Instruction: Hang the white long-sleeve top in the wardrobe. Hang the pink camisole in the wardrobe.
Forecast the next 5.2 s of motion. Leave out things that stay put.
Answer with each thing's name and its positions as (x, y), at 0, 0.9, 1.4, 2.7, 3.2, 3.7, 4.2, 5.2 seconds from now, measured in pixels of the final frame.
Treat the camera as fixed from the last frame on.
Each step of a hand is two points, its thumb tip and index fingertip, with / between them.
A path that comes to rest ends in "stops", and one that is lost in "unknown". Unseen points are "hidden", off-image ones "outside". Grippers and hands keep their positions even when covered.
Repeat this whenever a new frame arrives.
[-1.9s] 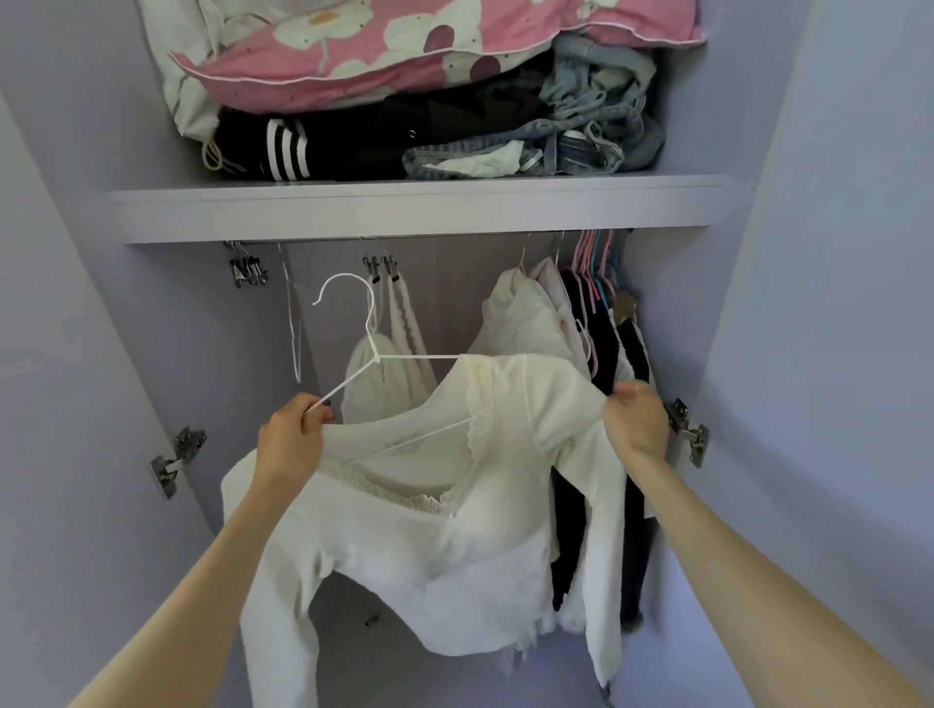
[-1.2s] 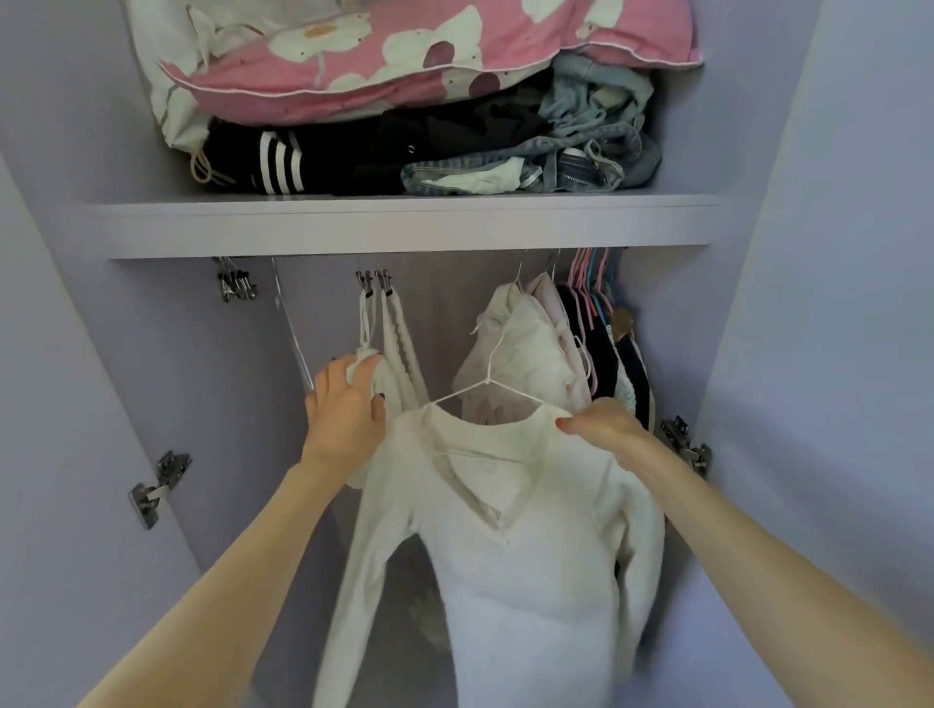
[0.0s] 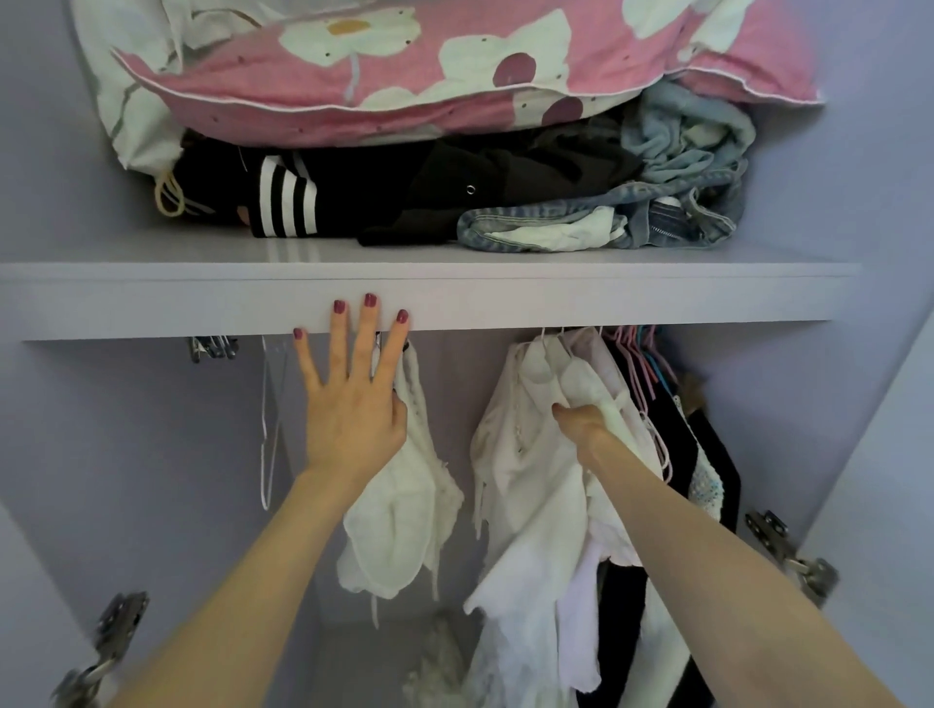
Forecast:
white long-sleeve top: (533, 496) (543, 472) stops
left hand: (384, 389)/(395, 307) outside outside outside outside outside outside outside
right hand: (556, 403)/(565, 418) outside outside outside outside outside outside outside

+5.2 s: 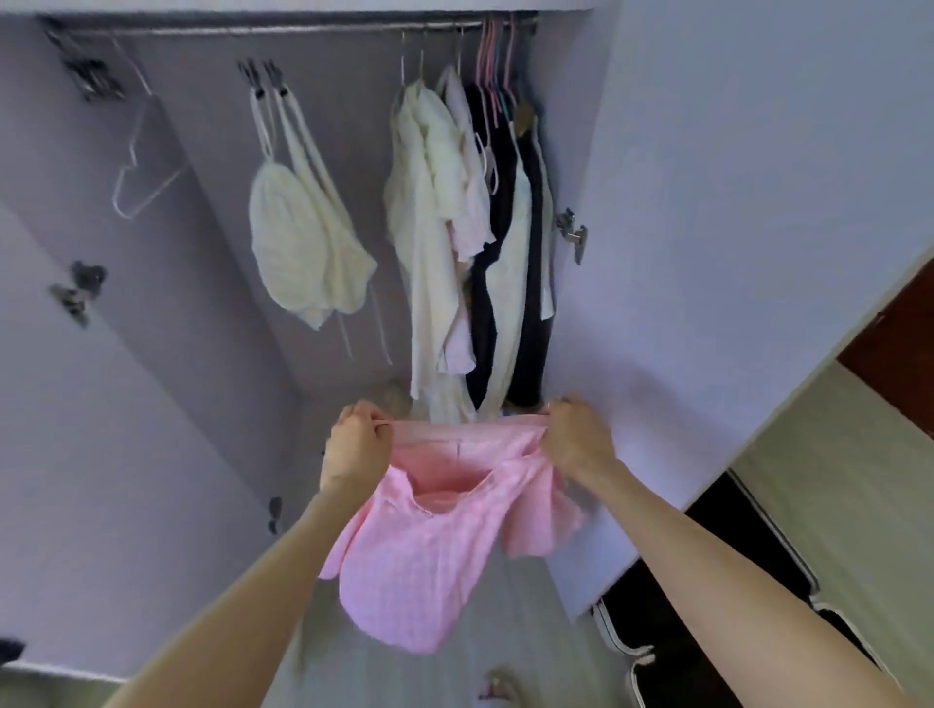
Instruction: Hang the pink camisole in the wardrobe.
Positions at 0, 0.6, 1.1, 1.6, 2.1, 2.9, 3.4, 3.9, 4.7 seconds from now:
pink checked camisole: (438, 526) (334, 394) (145, 334) (174, 311) (169, 311) (227, 346) (221, 345) (247, 347) (238, 306)
white notched wire hanger: (146, 153) (146, 153) (146, 153) (135, 160) (209, 159) (324, 268) (313, 265) (341, 298) (274, 211)
left hand: (371, 424)/(377, 423) (209, 350)/(225, 337) (119, 235)/(131, 236) (108, 236)/(129, 235) (122, 223)/(120, 221) (165, 254)/(166, 258) (181, 278)/(187, 286) (215, 260)/(216, 272) (224, 212)/(233, 214)
right hand: (559, 432)/(549, 417) (401, 308)/(393, 302) (194, 202)/(187, 198) (118, 126)/(116, 135) (194, 131)/(176, 115) (292, 232)/(282, 220) (313, 245)/(317, 266) (317, 270)/(321, 292) (295, 225)/(302, 242)

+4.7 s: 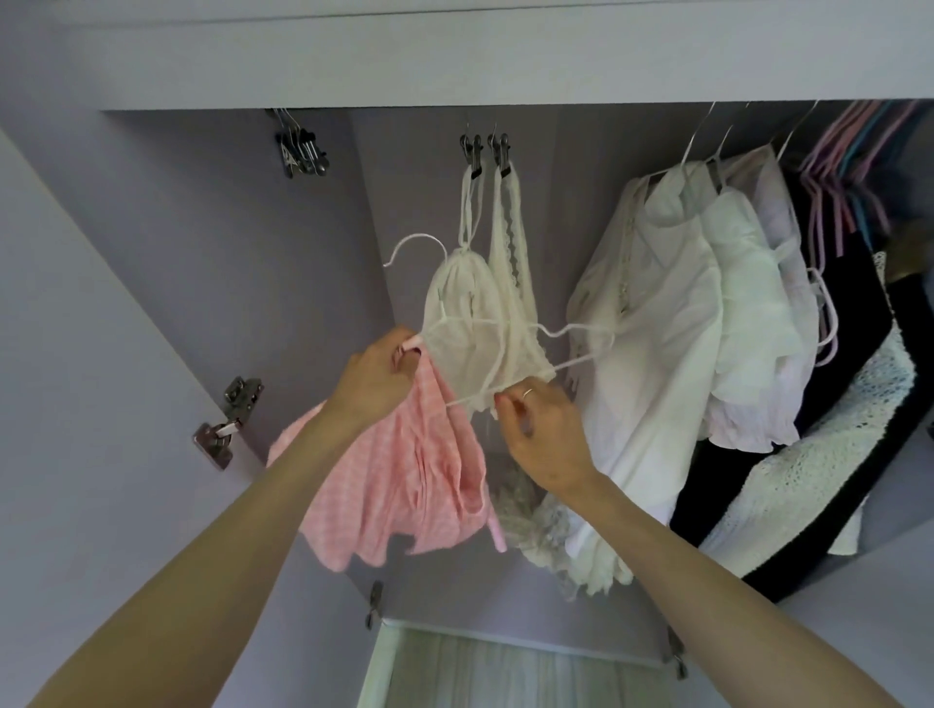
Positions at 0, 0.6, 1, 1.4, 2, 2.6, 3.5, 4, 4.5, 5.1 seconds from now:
pink checked camisole: (401, 474) (386, 459) (409, 487) (449, 479) (444, 487) (496, 471) (602, 354) (617, 364) (602, 353) (655, 338)
white notched wire hanger: (474, 350) (420, 316) (394, 363) (433, 399) (435, 392) (454, 363) (669, 181) (667, 183) (662, 208) (666, 167)
left hand: (413, 349)/(421, 347) (384, 291)/(340, 334) (345, 354)/(334, 382) (398, 396)/(391, 386) (399, 386)/(396, 395) (431, 377)/(419, 352) (501, 192)/(518, 79) (475, 185)/(513, 76) (489, 202)/(514, 83) (441, 485)/(443, 479)
right hand: (503, 391)/(503, 406) (397, 452)/(419, 423) (526, 441)/(531, 429) (601, 423)/(613, 394) (560, 414)/(556, 370) (585, 369)/(598, 377) (729, 237)/(723, 274) (716, 269)/(720, 313) (660, 269)/(668, 284) (534, 494)/(538, 493)

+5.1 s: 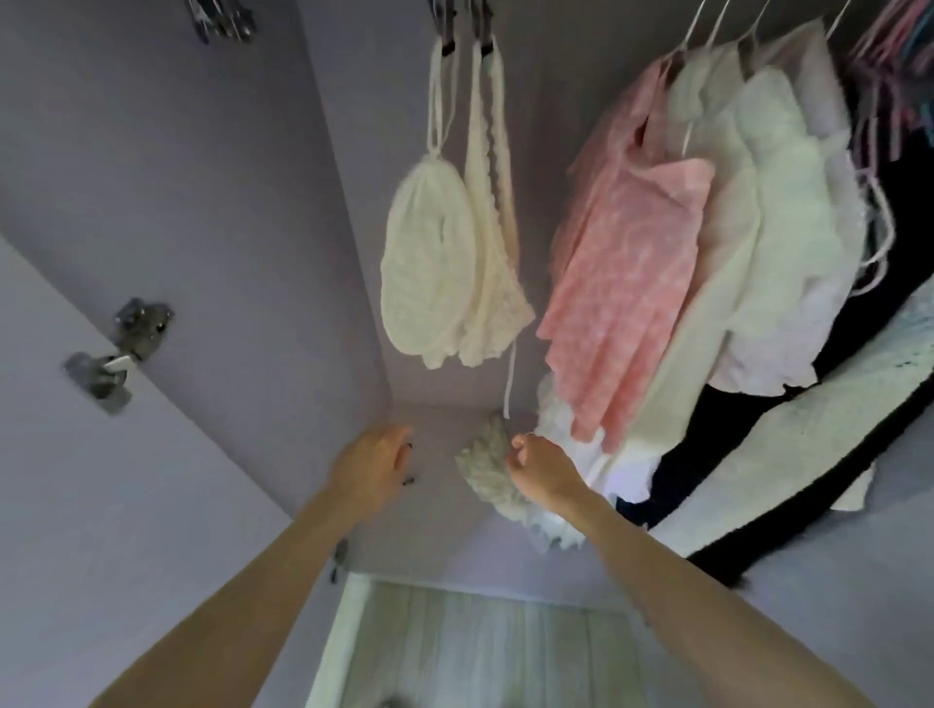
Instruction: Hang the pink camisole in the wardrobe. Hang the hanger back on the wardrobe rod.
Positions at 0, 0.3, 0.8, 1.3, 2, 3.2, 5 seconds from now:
small metal clip hanger: (409, 479) (409, 479) (409, 479) (424, 486) (363, 410) (333, 301) (271, 3)
left hand: (402, 443)/(405, 437) (391, 531)/(386, 520) (403, 503)/(406, 479) (426, 498)/(426, 485) (369, 418)/(371, 406) (328, 322)/(340, 315) (79, 86)/outside
right hand: (507, 452)/(511, 452) (465, 507)/(470, 494) (450, 510)/(457, 507) (452, 503)/(456, 496) (423, 406)/(420, 409) (352, 265)/(334, 282) (330, 100)/(325, 99)

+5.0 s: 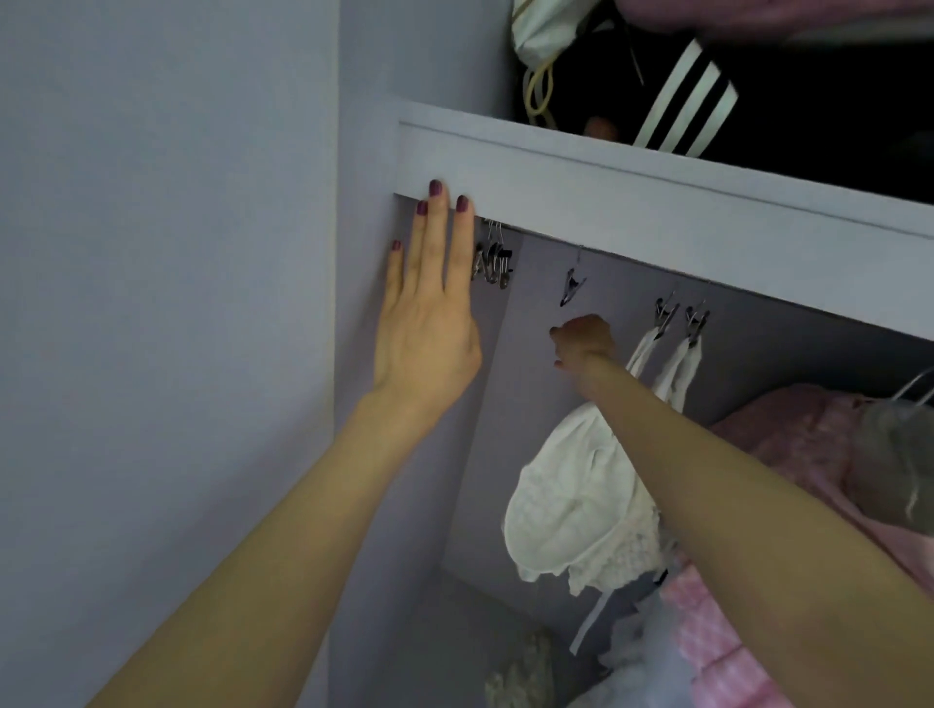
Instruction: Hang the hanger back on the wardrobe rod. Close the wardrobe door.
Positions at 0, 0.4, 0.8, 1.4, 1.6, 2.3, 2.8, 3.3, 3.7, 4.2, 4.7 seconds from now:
wardrobe door with long black handle: (161, 336) (161, 336) (161, 336) outside hidden hidden hidden hidden hidden hidden hidden
left hand: (435, 318)/(446, 198) (441, 378)/(455, 317) unknown
right hand: (556, 331)/(556, 332) (542, 405)/(537, 407) (403, 604)/(416, 564) unknown

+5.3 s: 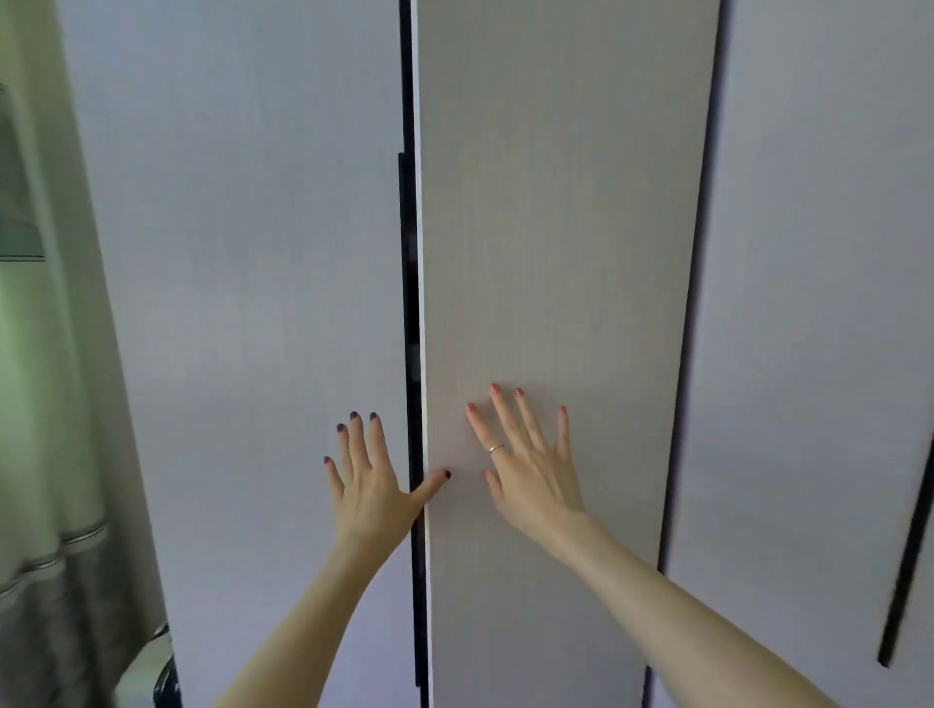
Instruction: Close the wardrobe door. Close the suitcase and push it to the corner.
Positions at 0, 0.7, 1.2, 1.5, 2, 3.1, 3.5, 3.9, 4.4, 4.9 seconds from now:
plain pale wardrobe door: (555, 336) (539, 341) (523, 451) stops
left hand: (447, 461)/(365, 409) (425, 420)/(372, 392) (458, 483)/(457, 452) (644, 640)/(649, 630) outside outside outside outside outside outside
right hand: (492, 493)/(478, 415) (471, 467)/(464, 385) (547, 565)/(538, 528) outside/(734, 698) outside outside outside outside outside outside

